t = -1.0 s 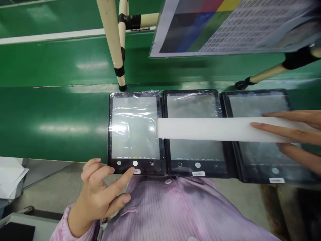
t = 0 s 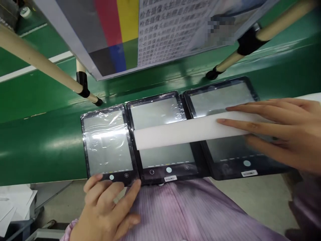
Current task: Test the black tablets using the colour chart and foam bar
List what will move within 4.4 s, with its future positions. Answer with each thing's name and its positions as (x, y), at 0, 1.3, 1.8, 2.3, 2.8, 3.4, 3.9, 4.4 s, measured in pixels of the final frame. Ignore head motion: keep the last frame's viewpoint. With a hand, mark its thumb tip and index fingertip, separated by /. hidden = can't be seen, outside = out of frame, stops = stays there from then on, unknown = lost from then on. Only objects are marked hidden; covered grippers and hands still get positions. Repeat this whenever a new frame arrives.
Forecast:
white foam bar: (226, 125) outside outside outside outside outside stops
black tablet with wrinkled film: (108, 146) (108, 146) (108, 146) (108, 146) (108, 146) (108, 146) (108, 146) (104, 156)
left hand: (135, 212)/(140, 183) (260, 193)/(257, 178) (270, 197)/(282, 183) (207, 194)/(236, 185) (192, 194)/(191, 178) (134, 197)/(139, 184) (110, 189)/(106, 174) (68, 185)/(81, 163)
right hand: (243, 130)/(221, 121) outside outside outside unknown

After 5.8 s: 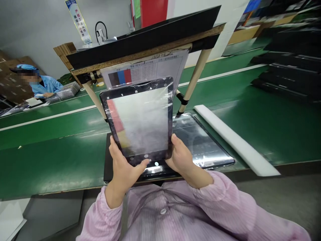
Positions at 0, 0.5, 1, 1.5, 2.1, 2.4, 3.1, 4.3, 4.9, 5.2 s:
black tablet with wrinkled film: (140, 124) (145, 119) (142, 121) (138, 136) (139, 142) (113, 157) stops
black tablet: (152, 144) (152, 144) (152, 144) (152, 144) (152, 144) (152, 144) hidden (156, 136) (147, 129) (146, 128)
left hand: (147, 157)/(110, 136) (154, 161)/(118, 144) (156, 166)/(116, 147) (115, 155)/(114, 144) (113, 157)/(111, 147) (93, 160)/(92, 155) (133, 186)/(139, 187) (127, 167)/(120, 152) (150, 159)/(116, 146) (150, 158)/(114, 147)
right hand: (171, 132)/(159, 135) (177, 137)/(163, 138) (179, 139)/(164, 141) (181, 149)/(167, 125) (156, 133)/(153, 105) (154, 121)/(150, 111) unknown

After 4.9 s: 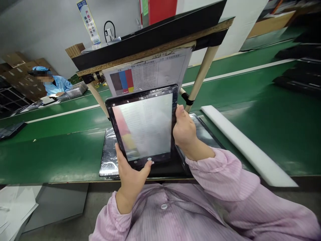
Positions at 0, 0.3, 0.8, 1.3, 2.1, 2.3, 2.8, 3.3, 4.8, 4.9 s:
black tablet: (144, 129) (144, 127) (143, 129) (148, 148) (154, 148) (157, 149) (161, 170) stops
black tablet: (203, 134) (203, 134) (203, 134) (203, 134) (203, 134) (204, 143) (216, 137) (231, 151) (141, 125) (141, 125)
left hand: (147, 158)/(114, 143) (147, 157)/(113, 144) (151, 159)/(112, 145) (115, 159)/(110, 147) (133, 146)/(128, 139) (138, 144)/(133, 139) (146, 158)/(142, 143) (175, 172)/(174, 157) (144, 155)/(115, 144) (145, 155)/(116, 144)
right hand: (182, 102)/(158, 107) (181, 103)/(157, 106) (181, 102)/(157, 101) (181, 120)/(167, 98) (197, 113)/(195, 106) (201, 118)/(199, 122) (215, 109)/(203, 113) (232, 110)/(229, 105) (174, 106)/(156, 113) (173, 106)/(155, 112)

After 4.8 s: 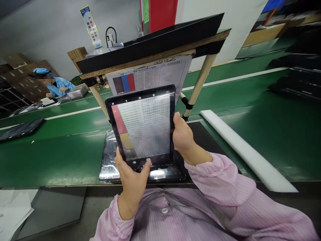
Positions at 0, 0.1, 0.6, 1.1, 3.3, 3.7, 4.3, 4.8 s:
black tablet: (144, 129) (144, 128) (144, 128) (145, 128) (221, 147) (200, 147) stops
left hand: (146, 159)/(117, 147) (146, 158)/(117, 147) (148, 160)/(118, 148) (148, 161)/(119, 149) (195, 147)/(184, 141) (209, 184)/(204, 156) (154, 153)/(154, 146) (114, 154)/(114, 149)
right hand: (176, 110)/(157, 117) (175, 110)/(157, 115) (177, 111)/(158, 118) (180, 116)/(160, 119) (256, 113)/(223, 112) (224, 118)/(209, 115) (210, 143)/(195, 136) unknown

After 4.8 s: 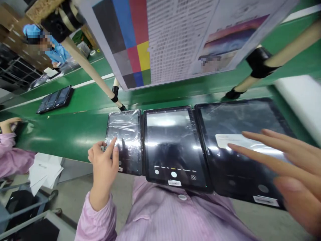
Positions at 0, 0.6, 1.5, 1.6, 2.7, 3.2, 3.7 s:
left hand: (116, 147)/(117, 138) (124, 152)/(128, 144) (116, 146)/(106, 135) (116, 146)/(106, 135) (165, 198)/(164, 161) (162, 186)/(166, 163) (152, 190)/(156, 159)

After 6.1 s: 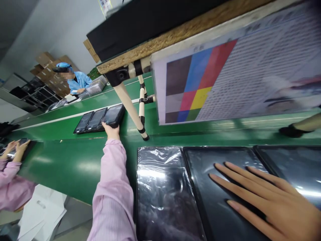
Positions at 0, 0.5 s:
black tray of three tablets: (99, 119) (97, 147)
left hand: (106, 118)/(109, 118) (73, 172)/(85, 164)

